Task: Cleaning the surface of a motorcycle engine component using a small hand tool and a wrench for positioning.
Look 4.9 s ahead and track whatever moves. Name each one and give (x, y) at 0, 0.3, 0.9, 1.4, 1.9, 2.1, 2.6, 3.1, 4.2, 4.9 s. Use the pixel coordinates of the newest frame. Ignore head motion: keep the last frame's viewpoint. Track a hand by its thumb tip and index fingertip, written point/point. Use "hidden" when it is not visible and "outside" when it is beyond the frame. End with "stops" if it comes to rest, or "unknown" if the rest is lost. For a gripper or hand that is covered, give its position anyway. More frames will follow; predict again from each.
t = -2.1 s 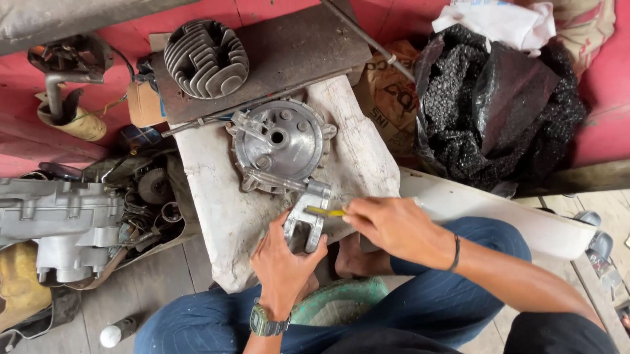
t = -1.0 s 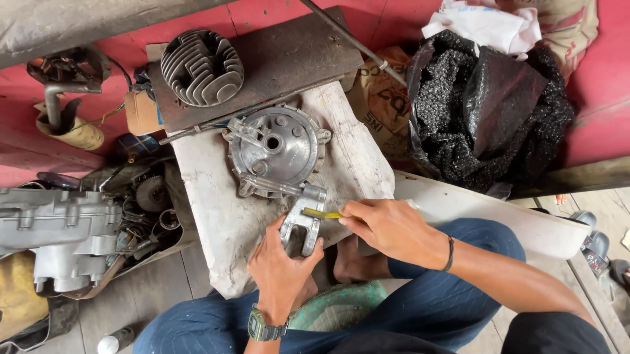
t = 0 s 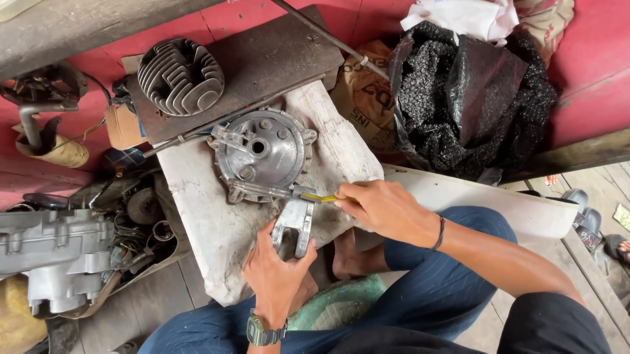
thin yellow hand tool: (329, 199) (325, 211) (316, 202) (324, 194) (320, 197) (322, 201) (327, 196) (338, 192) (346, 203) (342, 198)
right hand: (341, 204)/(351, 204) (336, 215)/(340, 221) (325, 204)/(332, 201) (304, 212)/(329, 199) (300, 220)/(315, 206) (303, 219)/(322, 205) (306, 214)/(322, 211) (310, 207)/(323, 208) (310, 205)/(322, 208) (314, 201)/(325, 201)

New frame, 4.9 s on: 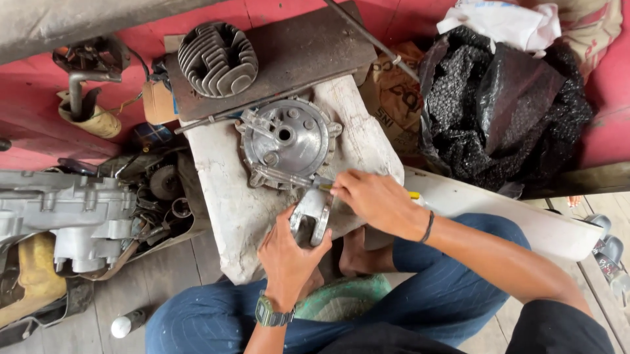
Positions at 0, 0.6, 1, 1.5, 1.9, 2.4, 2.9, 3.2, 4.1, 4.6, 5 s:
forked metal bracket with shaft: (314, 199) (313, 197) (313, 197) (314, 198) (312, 198) (312, 198) (312, 198) (313, 196) (312, 196) (315, 190) (316, 186)
thin yellow hand tool: (362, 191) (357, 206) (361, 204) (358, 208) (361, 201) (359, 205) (360, 206) (361, 187) (363, 186) (363, 175) (362, 175)
left hand: (328, 228)/(294, 209) (328, 227)/(294, 207) (327, 228)/(294, 207) (327, 228)/(294, 207) (327, 227)/(294, 207) (327, 229)/(295, 208) (327, 231)/(296, 208) (328, 228)/(294, 208) (326, 229)/(293, 206) (323, 223)/(295, 200) (322, 224)/(295, 194)
right hand: (334, 191)/(345, 193) (325, 211)/(338, 212) (325, 206)/(339, 209) (327, 212)/(339, 211) (327, 203)/(337, 208) (326, 207)/(338, 209) (328, 207)/(338, 209) (334, 186)/(345, 192) (342, 187)/(347, 192) (346, 177)/(346, 171) (345, 175)/(346, 172)

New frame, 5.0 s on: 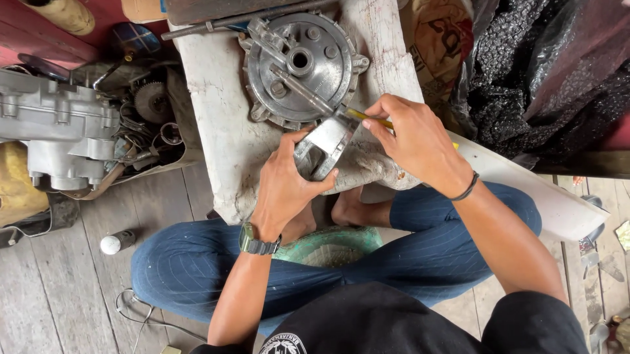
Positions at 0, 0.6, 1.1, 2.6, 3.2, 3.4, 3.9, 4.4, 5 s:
thin yellow hand tool: (390, 125) (375, 161) (383, 143) (385, 145) (376, 155) (376, 155) (366, 151) (376, 148) (374, 156)
right hand: (369, 123)/(370, 119) (341, 158)/(348, 158) (349, 135)/(358, 141) (354, 139)/(362, 144) (350, 144)/(357, 148) (342, 151)/(353, 156) (331, 145)/(342, 149) (340, 138)/(352, 147) (336, 148)/(349, 156)

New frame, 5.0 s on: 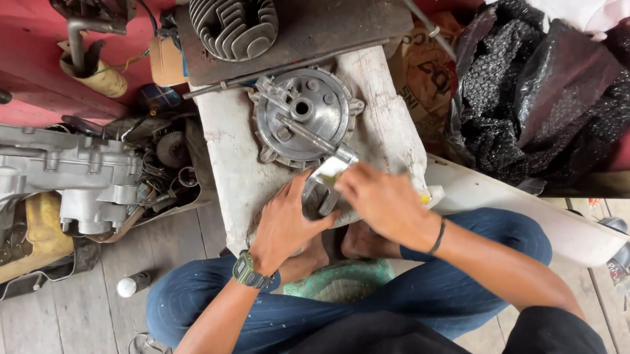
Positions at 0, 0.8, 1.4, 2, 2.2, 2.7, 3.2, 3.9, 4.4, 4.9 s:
thin yellow hand tool: (375, 190) (377, 191) (377, 191) (380, 183) (377, 188) (381, 180) (377, 177) (377, 175) (377, 176) (378, 189)
right hand: (339, 184)/(352, 192) (345, 182)/(356, 188) (340, 187)/(354, 193) (346, 176)/(356, 181) (342, 185)/(352, 189) (344, 174)/(354, 179) (350, 170)/(359, 175) (347, 170)/(356, 173) (348, 170)/(357, 178) (343, 183)/(357, 191)

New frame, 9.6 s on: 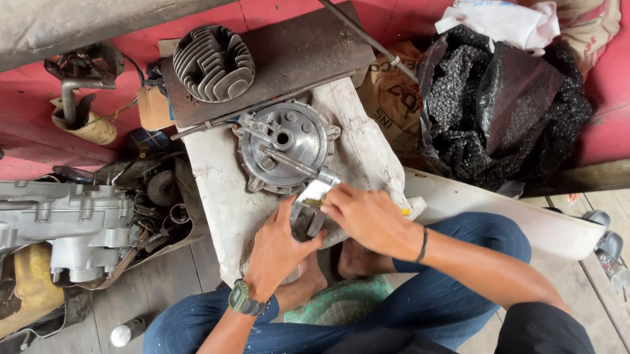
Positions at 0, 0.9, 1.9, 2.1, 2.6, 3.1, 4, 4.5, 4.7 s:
thin yellow hand tool: (355, 206) (362, 206) (363, 204) (361, 207) (369, 198) (364, 192) stops
right hand: (325, 206)/(337, 213) (333, 202)/(345, 202) (331, 200)/(336, 210) (326, 209)/(341, 208) (333, 197)/(342, 206) (336, 191)/(349, 192) stops

